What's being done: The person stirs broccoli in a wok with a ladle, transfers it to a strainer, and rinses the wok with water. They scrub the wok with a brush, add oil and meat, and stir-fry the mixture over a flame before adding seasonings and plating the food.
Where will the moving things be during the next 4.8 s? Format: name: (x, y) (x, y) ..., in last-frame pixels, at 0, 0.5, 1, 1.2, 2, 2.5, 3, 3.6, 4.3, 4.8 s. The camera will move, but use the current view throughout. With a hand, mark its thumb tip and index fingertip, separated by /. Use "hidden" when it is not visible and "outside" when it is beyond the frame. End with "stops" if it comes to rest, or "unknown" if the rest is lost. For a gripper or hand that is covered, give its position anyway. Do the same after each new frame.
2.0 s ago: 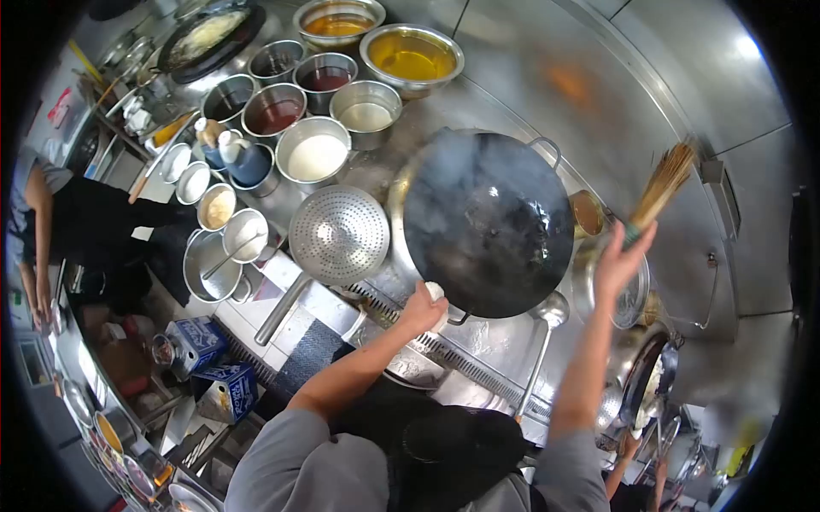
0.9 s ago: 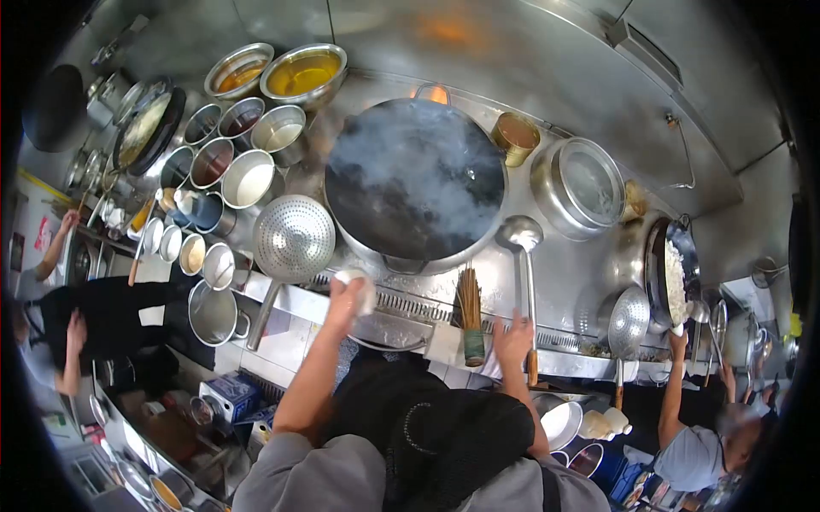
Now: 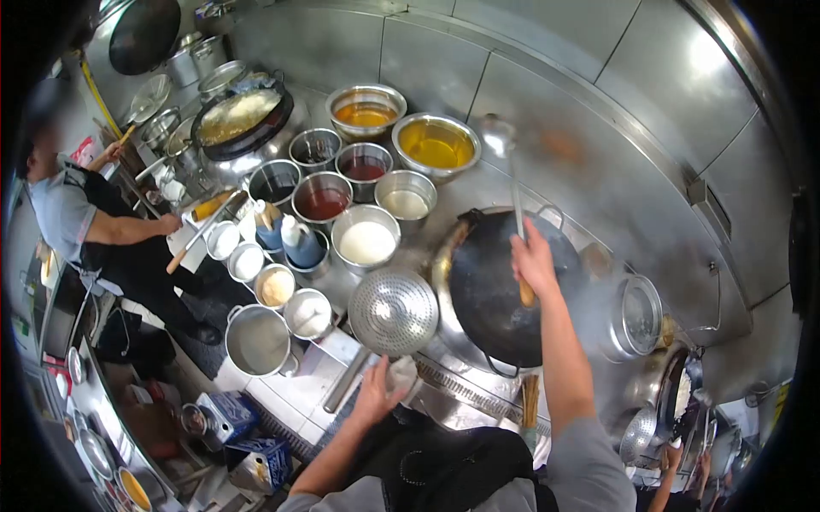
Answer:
long steel ladle with wooden handle: (516, 205) (493, 209) (551, 369) (532, 341) (532, 368) (549, 355) (580, 368) (567, 361) (476, 259) (379, 205)
small steel meat bowl: hidden hidden hidden outside outside (490, 458) (578, 280) (437, 338) outside hidden
left hand: (404, 387)/(384, 354) (389, 372)/(381, 345) (404, 406)/(393, 385) (385, 453)/(370, 438) outside (412, 424)/(404, 410) (516, 272)/(525, 267) (388, 326)/(384, 318) outside outside
right hand: (516, 239)/(525, 218) (496, 252)/(507, 231) (560, 411)/(557, 396) (538, 381)/(530, 371) (521, 382)/(523, 387) (539, 391)/(557, 371) (604, 422)/(604, 399) (562, 415)/(575, 392) (471, 324)/(479, 294) (373, 225)/(373, 226)

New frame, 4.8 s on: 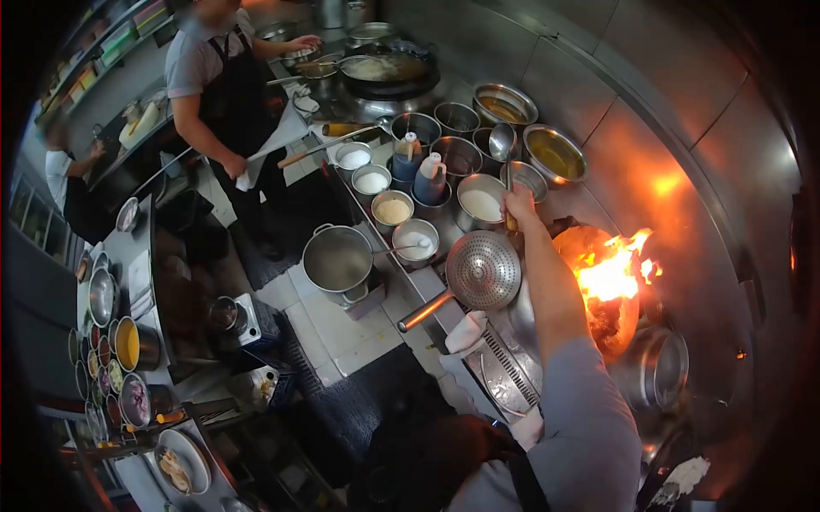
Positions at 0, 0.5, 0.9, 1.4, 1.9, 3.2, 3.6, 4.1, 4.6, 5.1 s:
long steel ladle with wooden handle: (509, 177) (517, 169) (583, 224) (600, 338) (621, 416) (532, 329) (363, 317) (351, 297) (344, 304) (345, 301)
left hand: (243, 483)/(246, 478) (256, 473)/(258, 471) (296, 415)/(292, 411) (514, 387)/(523, 369) (548, 378)/(570, 351) (500, 411)/(515, 389) (331, 409)/(334, 395) (334, 352)/(332, 340) (283, 428)/(281, 424) (286, 419)/(285, 413)
right hand: (503, 188)/(503, 188) (514, 177)/(517, 178) (591, 247)/(588, 240) (601, 379)/(606, 354) (631, 454)/(637, 428) (525, 406)/(538, 383) (377, 356)/(382, 333) (365, 332)/(369, 309) (346, 326)/(355, 315) (349, 329)/(357, 317)

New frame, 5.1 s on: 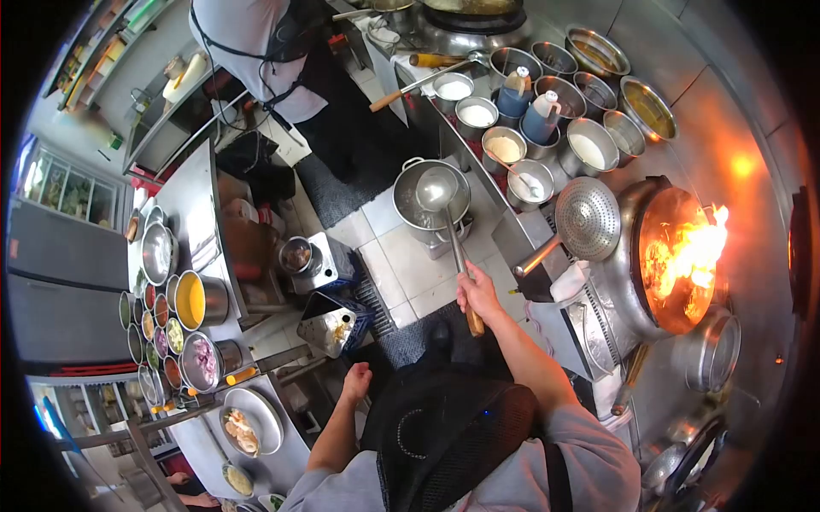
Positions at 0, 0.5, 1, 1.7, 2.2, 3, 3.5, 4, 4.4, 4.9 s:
long steel ladle with wooden handle: (454, 241) (564, 285) (683, 334) (682, 227) (567, 82) (577, 73) (647, 140) (688, 339) (696, 338) (646, 115)
dark sauce bottle with cream-white top: (541, 118) (541, 118) (541, 118) (541, 118) (544, 117) (552, 111) (576, 152) (640, 253) (637, 216) (544, 104)
left hand: (370, 368)/(367, 361) (405, 352)/(402, 344) (607, 352)/(613, 340) (577, 196)/(566, 169) (560, 127)/(531, 94) (575, 117)/(542, 84) (606, 162)/(581, 118) (664, 270)/(650, 255) (662, 228)/(653, 190) (567, 112)/(539, 82)
right hand: (458, 272)/(464, 259) (598, 328)/(577, 308) (676, 362)/(677, 345) (673, 289)/(683, 270) (582, 104)/(581, 95) (591, 97)/(591, 90) (666, 195)/(657, 178) (672, 399)/(684, 380) (674, 389)/(691, 371) (652, 159)/(655, 146)

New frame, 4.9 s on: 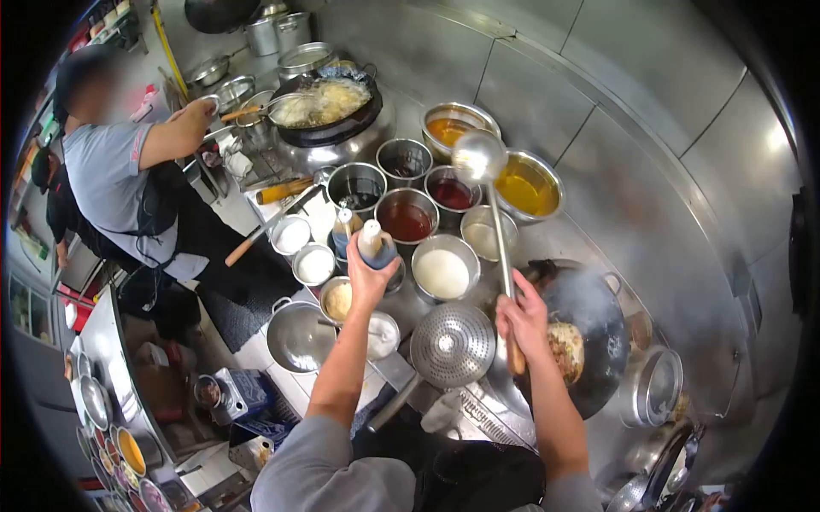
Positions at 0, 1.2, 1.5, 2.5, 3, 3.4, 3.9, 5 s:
long steel ladle with wooden handle: (497, 237) (440, 192) (543, 264) (583, 442) (584, 419) (573, 429) (580, 421) (584, 390)
dark sauce bottle with brown-stained top: (346, 233) (349, 228) (342, 219) (536, 384) (476, 365) (523, 364) (515, 318) (302, 221)
left hand: (398, 257)/(361, 230) (366, 239)/(330, 217) (359, 220)/(324, 206) (557, 396)/(549, 357) (498, 376)/(491, 328) (543, 377)/(538, 348) (520, 346)/(523, 278) (320, 216)/(282, 192)
right hand: (503, 298)/(513, 270) (452, 225)/(456, 210) (544, 334)/(554, 307) (565, 485)/(574, 466) (566, 461)/(583, 444) (556, 479)/(568, 458) (560, 460)/(574, 443) (568, 424)/(584, 409)

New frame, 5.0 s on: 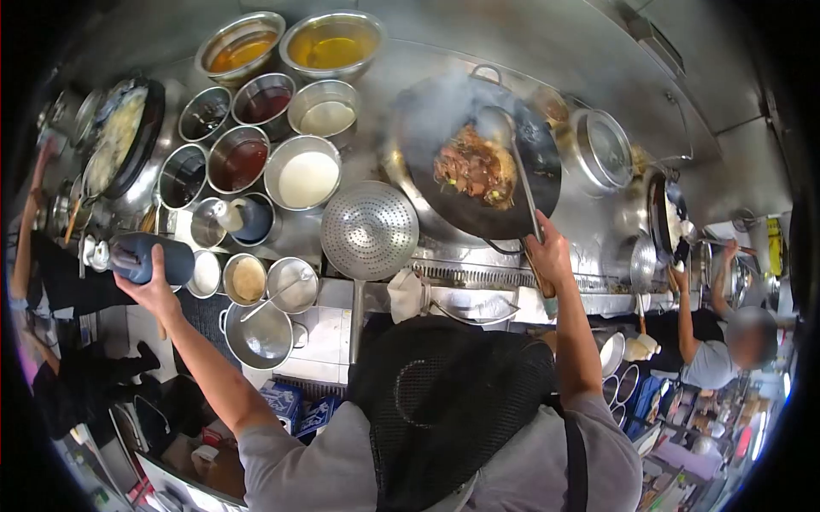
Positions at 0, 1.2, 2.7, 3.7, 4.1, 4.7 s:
long steel ladle with wooden handle: (525, 192) (548, 238) (550, 224) (217, 446) (201, 431) (205, 433)
dark sauce bottle with brown-stained top: (147, 259) (160, 219) (201, 225) stops
small metal seasoning spoon: (269, 301) (269, 301) (269, 301) (288, 285) (296, 268) (338, 255)
left hand: (155, 240)/(120, 254) (183, 206)/(144, 220) (572, 225)/(559, 214) (195, 437)/(212, 441) (182, 412)/(200, 418) (182, 417)/(201, 424)
right hand: (532, 235)/(539, 211) (556, 296)/(562, 270) (652, 257)/(610, 249) (280, 294)/(283, 284) (294, 259)/(298, 261) (341, 244)/(338, 246)

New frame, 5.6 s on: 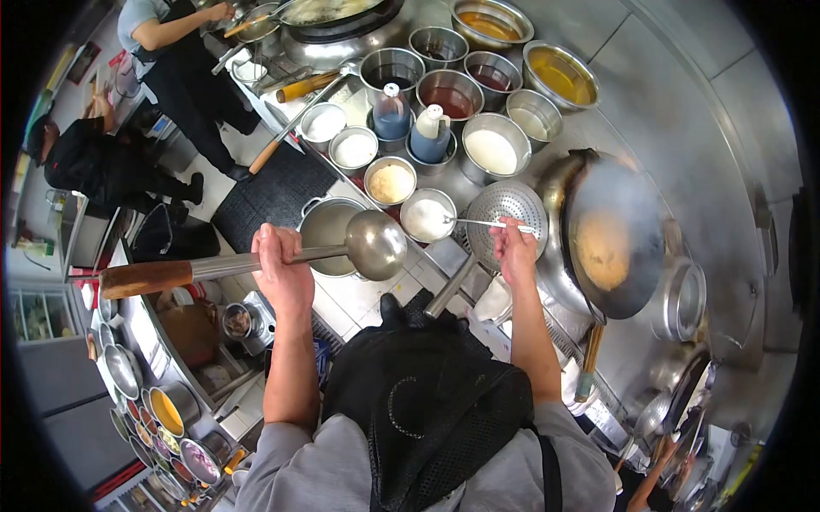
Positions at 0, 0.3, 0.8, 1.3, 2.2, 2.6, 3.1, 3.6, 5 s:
long steel ladle with wooden handle: (272, 259) (269, 260) (263, 257) (271, 246) (228, 264) (235, 243) (228, 243) (208, 236) (653, 317)
small metal seasoning spoon: (484, 223) (456, 212) (473, 216) (482, 220) (406, 177) (420, 174) (359, 138) (344, 145) hidden
left hand: (263, 224)/(278, 246) (257, 225)/(273, 248) (252, 222)/(266, 246) (262, 210)/(275, 233) (213, 238)/(226, 251) (221, 213)/(234, 231) (214, 215)/(226, 231) (198, 208)/(211, 224) (658, 280)/(668, 233)
right hand: (511, 214)/(500, 216) (473, 204)/(466, 206) (501, 211)/(490, 210) (513, 215)/(500, 216) (449, 172)/(442, 174) (469, 172)/(460, 173) (391, 138)/(388, 141) (393, 140)/(389, 143) (664, 368)/(628, 370)

